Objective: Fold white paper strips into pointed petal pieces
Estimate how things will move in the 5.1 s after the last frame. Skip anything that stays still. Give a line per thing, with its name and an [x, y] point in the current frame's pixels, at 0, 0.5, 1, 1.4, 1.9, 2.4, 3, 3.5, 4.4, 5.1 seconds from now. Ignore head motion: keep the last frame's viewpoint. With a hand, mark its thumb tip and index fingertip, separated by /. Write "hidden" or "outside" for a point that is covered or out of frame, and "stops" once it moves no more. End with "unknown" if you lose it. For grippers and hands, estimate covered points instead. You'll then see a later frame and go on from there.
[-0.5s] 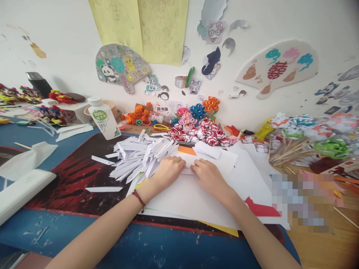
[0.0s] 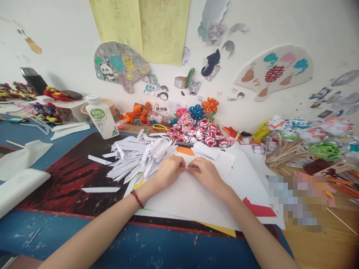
small folded white paper piece: [187, 170] [187, 176] [189, 174] [189, 175] [188, 165] [189, 157] [187, 165] stops
left hand: [185, 167]/[184, 168] [187, 169]/[185, 172] [184, 168]/[183, 171] [182, 167]/[180, 170] [181, 155]/[177, 159] [187, 166]/[182, 173] [180, 167]/[177, 171] [178, 168]/[178, 169] [181, 168]/[181, 169] [184, 169]/[182, 171]
right hand: [189, 170]/[189, 170] [188, 172]/[189, 173] [191, 171]/[192, 173] [189, 172]/[192, 172] [192, 164]/[195, 166] [189, 167]/[190, 168] [189, 168]/[196, 171] [189, 171]/[192, 172] [192, 167]/[186, 165] [192, 165]/[188, 167]

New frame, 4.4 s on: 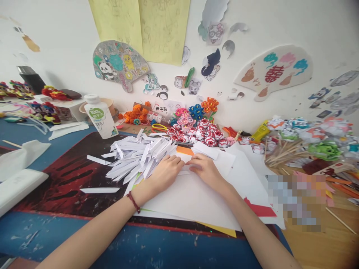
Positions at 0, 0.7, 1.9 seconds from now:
right hand: [191, 167]/[186, 165] [192, 165]/[188, 167] [193, 169]/[192, 172]

